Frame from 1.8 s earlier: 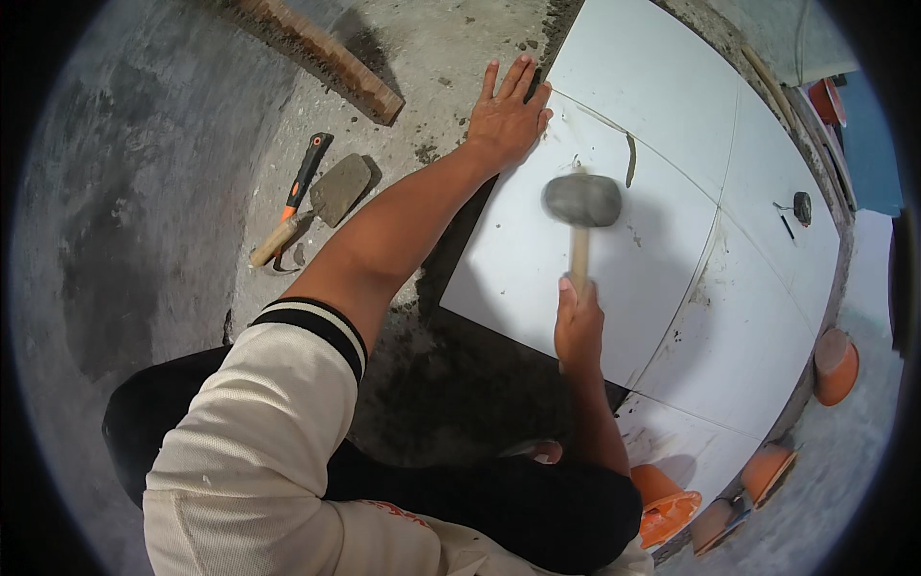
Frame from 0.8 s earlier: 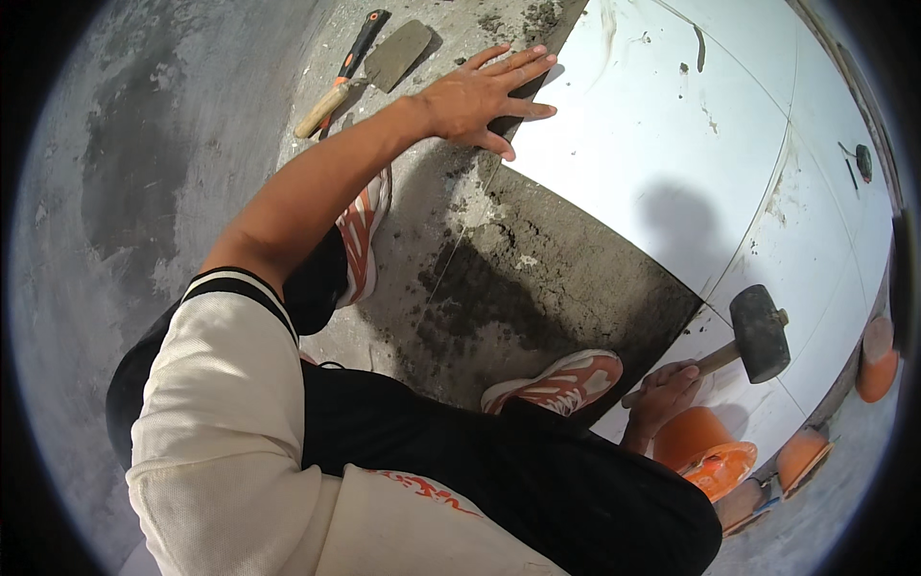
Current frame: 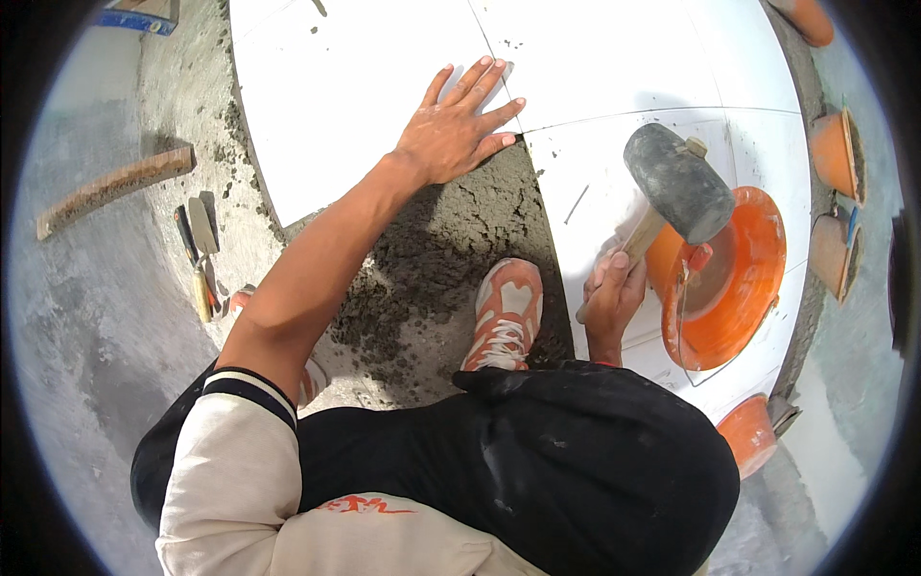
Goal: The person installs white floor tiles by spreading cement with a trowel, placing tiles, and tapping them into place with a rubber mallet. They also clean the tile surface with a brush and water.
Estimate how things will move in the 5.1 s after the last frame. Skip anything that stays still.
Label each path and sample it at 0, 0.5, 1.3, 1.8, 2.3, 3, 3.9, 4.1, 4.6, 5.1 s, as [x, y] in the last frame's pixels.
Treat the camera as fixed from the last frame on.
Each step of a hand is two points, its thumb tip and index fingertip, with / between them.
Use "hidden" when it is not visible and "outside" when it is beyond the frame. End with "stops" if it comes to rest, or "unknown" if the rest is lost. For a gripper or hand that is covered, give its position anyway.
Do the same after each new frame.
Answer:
rubber mallet with wooden handle: [669, 199] [659, 205] [641, 216] [630, 171] [435, 308] [399, 272] [364, 279] [402, 265] [396, 253] [384, 274]
left hand: [513, 142]/[522, 102] [519, 170]/[529, 136] [532, 191]/[534, 160] [537, 190]/[544, 107] [408, 330]/[420, 293] [380, 255]/[380, 241] [349, 238]/[359, 238] [379, 216]/[387, 220] [366, 213]/[377, 218] [357, 239]/[370, 242]

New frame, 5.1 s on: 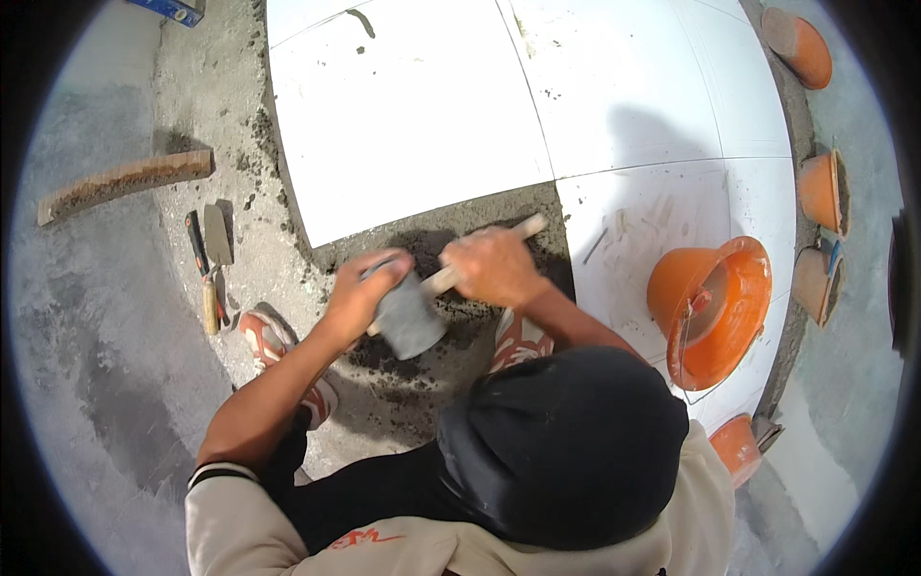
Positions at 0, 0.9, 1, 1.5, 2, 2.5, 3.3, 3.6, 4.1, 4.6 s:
rubber mallet with wooden handle: [417, 300] [406, 304] [409, 303] [439, 275] [435, 276] [433, 289] [447, 269] [575, 228] [691, 273] [678, 273]
left hand: [399, 266]/[406, 269] [394, 266]/[402, 263] [395, 261]/[405, 264] [417, 242]/[428, 247] [409, 235]/[422, 246] [406, 242]/[419, 249] [421, 217]/[433, 234] [498, 194]/[503, 169] [550, 246]/[554, 208] [558, 205]/[542, 192]
right hand: [453, 267]/[459, 263] [444, 261]/[451, 259] [448, 261]/[450, 257] [468, 238]/[479, 241] [458, 234]/[475, 235] [461, 250]/[471, 251] [468, 237]/[479, 235] [551, 257]/[559, 250] [632, 278]/[644, 294] [620, 284]/[624, 281]

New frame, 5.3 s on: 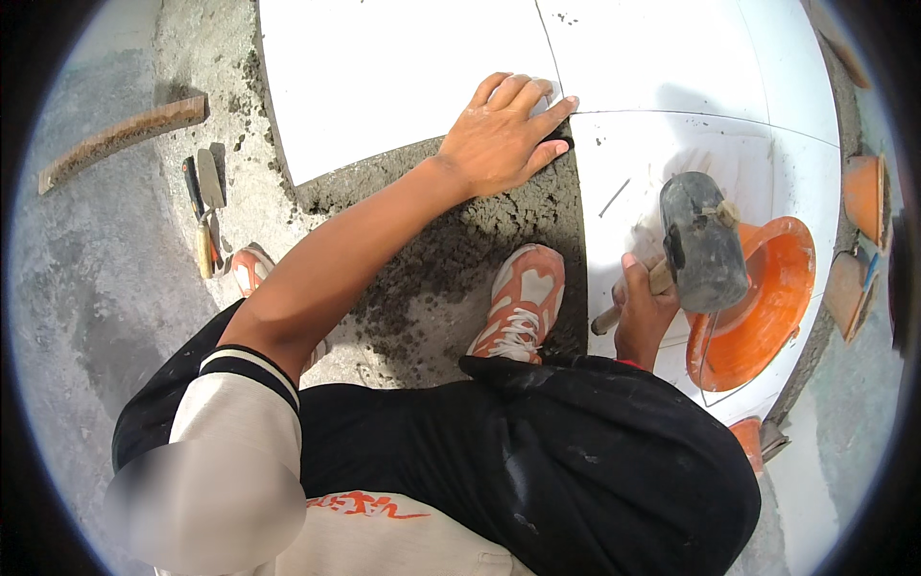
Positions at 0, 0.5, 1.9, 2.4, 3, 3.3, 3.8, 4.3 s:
rubber mallet with wooden handle: [694, 249] [692, 251] [370, 243] [347, 267] [420, 233] [357, 274] [375, 249] [516, 229]
left hand: [563, 144]/[570, 103] [557, 157]/[562, 122] [334, 241]/[329, 176] [355, 239]/[358, 216] [406, 203]/[407, 197] [352, 233]/[361, 223] [326, 94]/[387, 129] [541, 164]/[579, 137]
right hand: [629, 258]/[639, 255] [630, 258]/[641, 267] [413, 214]/[427, 207] [420, 222]/[417, 216] [462, 195]/[461, 187] [428, 220]/[432, 213] [416, 241]/[418, 217] [531, 288]/[545, 269]

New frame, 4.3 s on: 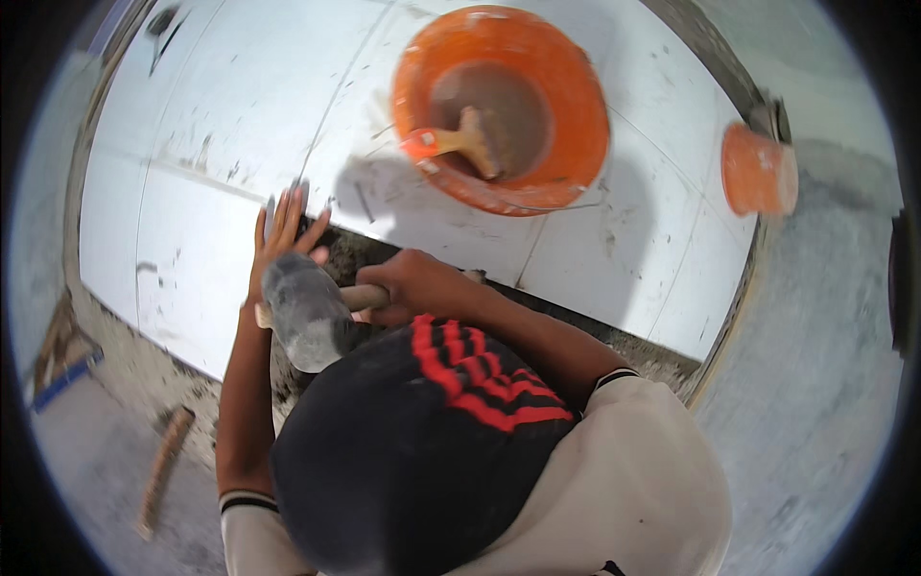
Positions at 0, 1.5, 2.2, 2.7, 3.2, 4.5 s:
rubber mallet with wooden handle: [322, 307] [549, 341] hidden hidden hidden hidden
wide paintbrush with orange-tipped handle: [460, 141] [460, 141] [460, 141] [460, 141] [460, 141] [595, 90]
left hand: [327, 246]/[324, 205] [300, 240]/[298, 213] [302, 242]/[297, 214] [319, 233]/[301, 208] [331, 241]/[318, 235] [538, 167]/[529, 145]
right hand: [369, 319]/[373, 298] [574, 154]/[579, 127] [513, 326]/[517, 293] [546, 300]/[545, 291] [545, 281]/[544, 275] [613, 84]/[609, 70]

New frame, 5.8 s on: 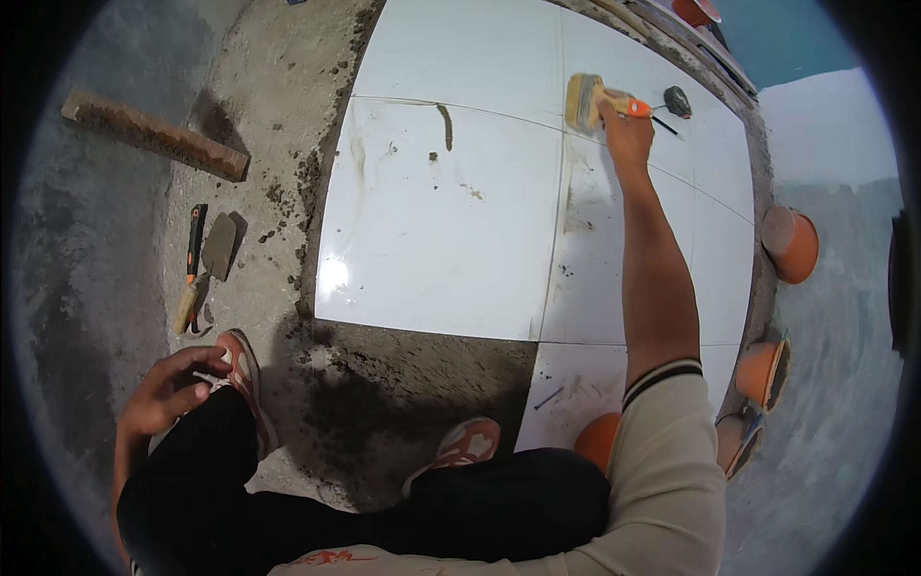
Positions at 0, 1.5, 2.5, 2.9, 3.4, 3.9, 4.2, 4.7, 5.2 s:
wide paintbrush with orange-tipped handle: [599, 104] [558, 354] [663, 496] [614, 167] [394, 108] [409, 49] [599, 120] [600, 141] [636, 483]
left hand: [209, 392]/[222, 355] [201, 442]/[210, 384] [210, 418]/[222, 379] [188, 438]/[201, 384] [161, 461]/[165, 413] [162, 461]/[163, 412] [166, 455]/[163, 406] [140, 446]/[152, 400] [100, 511]/[146, 460]
right hand: [600, 99]/[608, 97] [561, 352]/[566, 347] [680, 494]/[679, 491] [622, 160]/[635, 164] [383, 88]/[404, 82] [425, 40]/[436, 32] [611, 123]/[613, 116] [629, 131]/[634, 132] [652, 489]/[650, 489]

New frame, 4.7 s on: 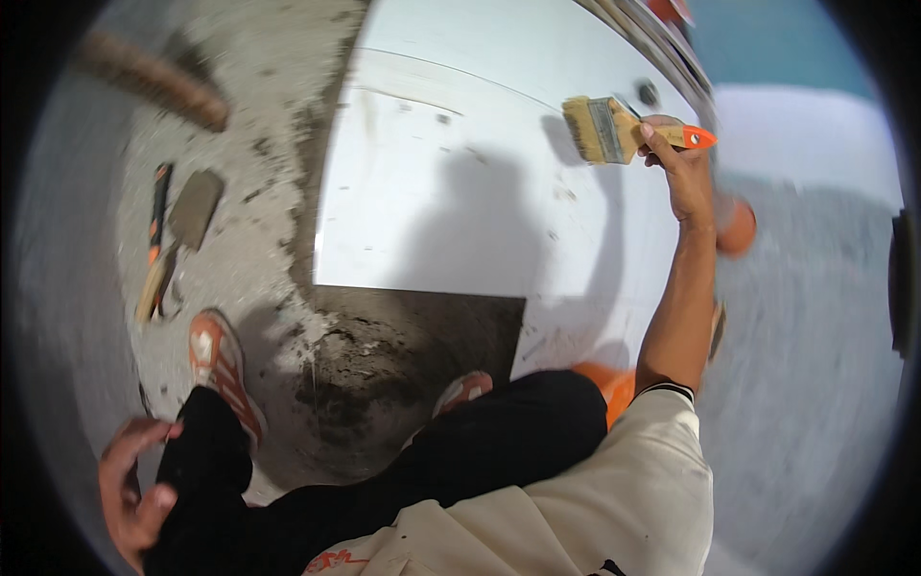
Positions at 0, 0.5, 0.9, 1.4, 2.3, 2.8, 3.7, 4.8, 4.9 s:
wide paintbrush with orange-tipped handle: [622, 132] [614, 419] [630, 419] [565, 184] [385, 94] [351, 333] [628, 426] [560, 261] [561, 319]
right hand: [644, 128]/[643, 128] [630, 424]/[627, 424] [642, 431]/[642, 430] [594, 187]/[589, 185] [406, 77]/[403, 76] [372, 316]/[372, 310] [641, 436]/[636, 434] [566, 292]/[568, 274] [570, 341]/[569, 327]

